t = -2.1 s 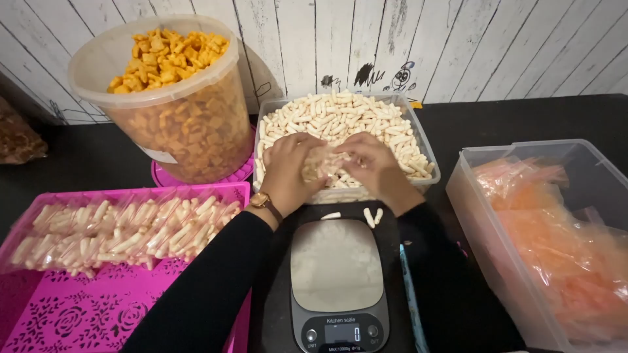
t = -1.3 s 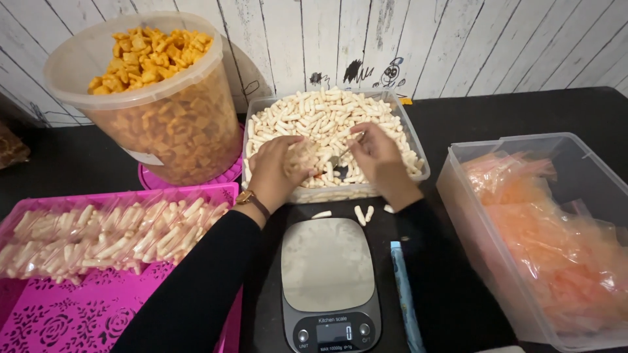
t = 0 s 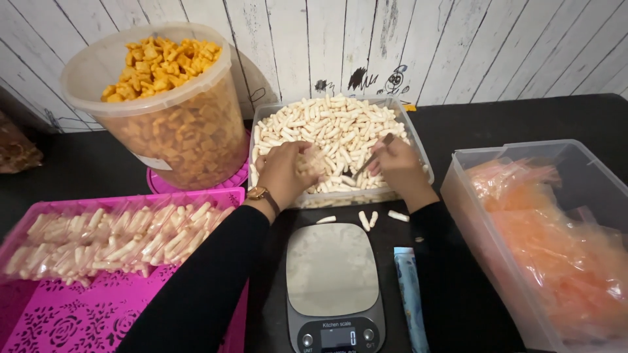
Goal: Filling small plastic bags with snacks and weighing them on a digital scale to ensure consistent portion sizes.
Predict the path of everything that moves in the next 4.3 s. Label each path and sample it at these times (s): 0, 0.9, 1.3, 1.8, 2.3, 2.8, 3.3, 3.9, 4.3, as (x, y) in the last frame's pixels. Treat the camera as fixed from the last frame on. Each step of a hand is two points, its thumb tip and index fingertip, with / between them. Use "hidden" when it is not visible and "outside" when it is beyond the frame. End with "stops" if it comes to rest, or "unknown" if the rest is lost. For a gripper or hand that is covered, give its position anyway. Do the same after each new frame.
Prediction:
metal spoon: (365, 165) (384, 146) (361, 144) (342, 146) (344, 158) (374, 146) (365, 158) (384, 142) (355, 144)
left hand: (319, 182)/(310, 147) (324, 183)/(309, 149) (326, 185)/(313, 152) (331, 177)/(318, 145) (338, 188)/(333, 159) (322, 165)/(303, 138) (322, 170)/(304, 141) (327, 185)/(319, 151) (328, 179)/(317, 149)
right hand: (378, 145)/(372, 152) (412, 135)/(403, 136) (382, 123)/(375, 127) (359, 135)/(354, 139) (357, 144)/(352, 151) (387, 132)/(385, 138) (381, 149)/(374, 151) (418, 126)/(406, 130) (372, 128)/(368, 133)

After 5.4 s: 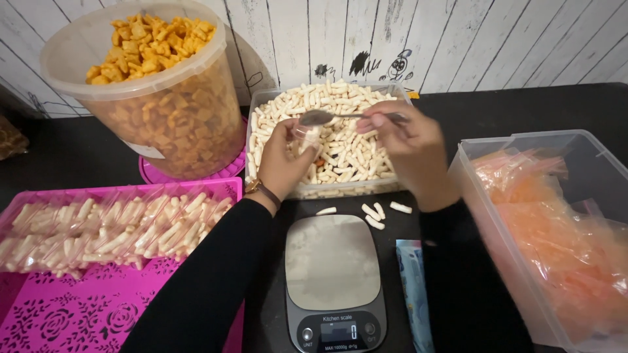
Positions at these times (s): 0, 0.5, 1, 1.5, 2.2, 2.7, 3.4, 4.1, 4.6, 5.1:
small clear plastic snack bag: (305, 141) (303, 143) (309, 150) (310, 151) (312, 154) (309, 150) (312, 153) (312, 152) (315, 153) (320, 158)
metal spoon: (345, 116) (356, 117) (346, 126) (340, 130) (347, 137) (364, 113) (383, 124) (367, 155) (376, 140) (356, 133)
left hand: (314, 149)/(302, 124) (317, 150)/(297, 120) (326, 161)/(309, 127) (331, 162)/(313, 124) (334, 169)/(317, 137) (329, 158)/(312, 136) (327, 169)/(309, 132) (334, 169)/(308, 132) (331, 173)/(312, 137) (338, 177)/(319, 139)
right hand: (376, 117)/(369, 116) (387, 112)/(380, 113) (365, 120)/(361, 121) (358, 125)/(352, 131) (370, 121)/(364, 126) (399, 104)/(389, 109) (395, 116)/(392, 123) (381, 141)/(374, 147) (405, 124)/(396, 130) (373, 118)/(373, 122)

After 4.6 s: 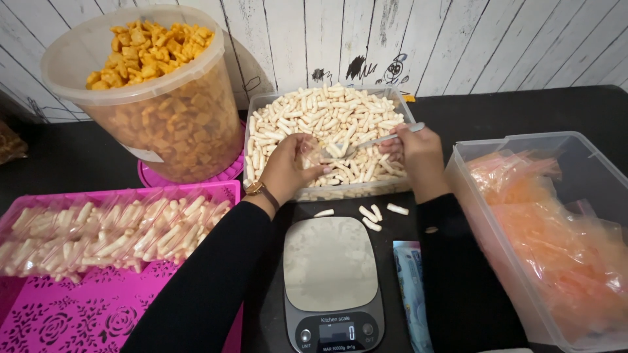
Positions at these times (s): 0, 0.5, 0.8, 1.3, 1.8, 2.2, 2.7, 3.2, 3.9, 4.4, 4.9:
metal spoon: (373, 142) (352, 136) (353, 121) (346, 135) (339, 140) (340, 150) (334, 145) (343, 145) (344, 131) (334, 139) (335, 140)
left hand: (329, 175)/(309, 140) (335, 179)/(316, 142) (330, 167)/(310, 133) (326, 171)/(316, 140) (328, 175)/(323, 144) (330, 179)/(319, 144) (333, 181)/(312, 150) (332, 183)/(315, 154) (323, 170)/(308, 140) (322, 168)/(311, 129) (321, 175)/(319, 141)
right hand: (400, 127)/(392, 133) (369, 121)/(369, 125) (379, 110)/(374, 115) (364, 123)/(361, 127) (356, 132)/(350, 139) (349, 134)/(351, 142) (345, 133)/(344, 141) (354, 127)/(351, 136) (367, 114)/(363, 122) (347, 130)/(343, 139) (350, 133)/(344, 140)

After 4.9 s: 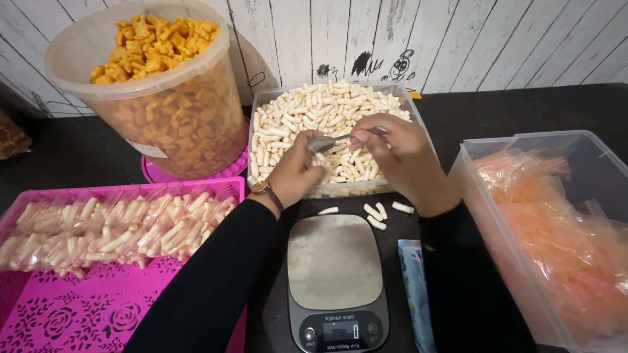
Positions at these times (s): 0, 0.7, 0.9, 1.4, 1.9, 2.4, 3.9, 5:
small clear plastic snack bag: (319, 159) (317, 159) (319, 162) (318, 159) (315, 149) (316, 155) (323, 160) (307, 141)
metal spoon: (341, 137) (348, 136) (337, 148) (379, 139) (363, 150) (382, 133) (354, 134) (367, 150)
left hand: (325, 173)/(324, 138) (326, 170)/(322, 138) (327, 175)/(322, 141) (334, 175)/(320, 141) (323, 162)/(310, 131) (337, 164)/(311, 130) (343, 170)/(321, 145) (325, 149)/(298, 120)
right hand: (356, 130)/(350, 137) (362, 127)/(358, 135) (346, 138)/(341, 144) (395, 118)/(393, 128) (377, 139)/(373, 144) (418, 117)/(407, 124) (366, 120)/(363, 127) (380, 130)/(380, 140)

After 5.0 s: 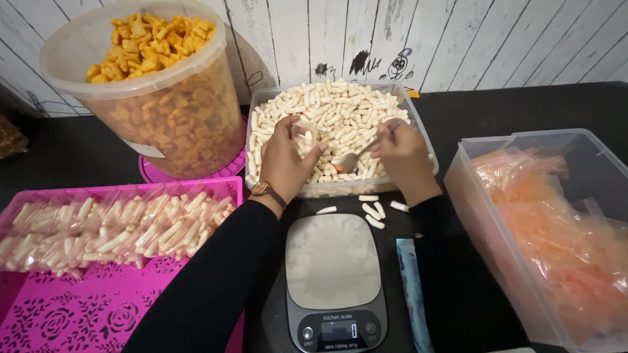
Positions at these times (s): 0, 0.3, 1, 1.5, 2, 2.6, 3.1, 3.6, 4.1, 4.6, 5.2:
small clear plastic snack bag: (305, 140) (303, 141) (312, 147) (312, 150) (311, 151) (317, 157) stops
metal spoon: (365, 149) (368, 145) (383, 129) (386, 122) (346, 127) (339, 142) (353, 134) (346, 137) (338, 140) (335, 146) (345, 135)
left hand: (323, 148)/(296, 119) (323, 150)/(295, 118) (328, 162)/(305, 126) (329, 164)/(306, 128) (332, 158)/(307, 132) (337, 169)/(314, 134) (336, 171)/(321, 131) (338, 170)/(322, 129) (328, 167)/(317, 134) (333, 174)/(311, 141) (334, 177)/(312, 144)
right hand: (378, 128)/(378, 138) (389, 131)/(381, 136) (418, 116)/(407, 122) (426, 108)/(416, 115) (361, 118)/(363, 124) (352, 130)/(350, 139) (372, 116)/(369, 128) (367, 117)/(364, 130) (346, 130)/(346, 137) (345, 129)/(345, 142) (362, 121)/(359, 133)

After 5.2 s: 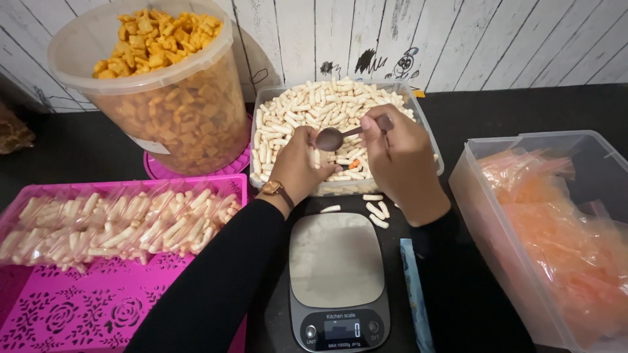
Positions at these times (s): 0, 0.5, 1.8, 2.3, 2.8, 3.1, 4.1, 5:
small clear plastic snack bag: (321, 157) (314, 152) (325, 155) (329, 162) (333, 161) (333, 164) (335, 214) (335, 253)
metal spoon: (349, 132) (360, 118) hidden hidden hidden hidden hidden (353, 180)
left hand: (338, 175)/(315, 142) (333, 165)/(308, 133) (341, 171)/(322, 129) (336, 159)/(334, 152) (329, 155)/(332, 140) (331, 155)/(333, 143) (320, 190)/(322, 189) (299, 221)/(301, 210)
right hand: (367, 119)/(364, 131) (386, 108)/(380, 117) (340, 153)/(337, 148) (344, 152)/(341, 153) (345, 158)/(345, 141) (338, 159)/(337, 154) (353, 193)/(345, 184) (376, 207)/(369, 202)

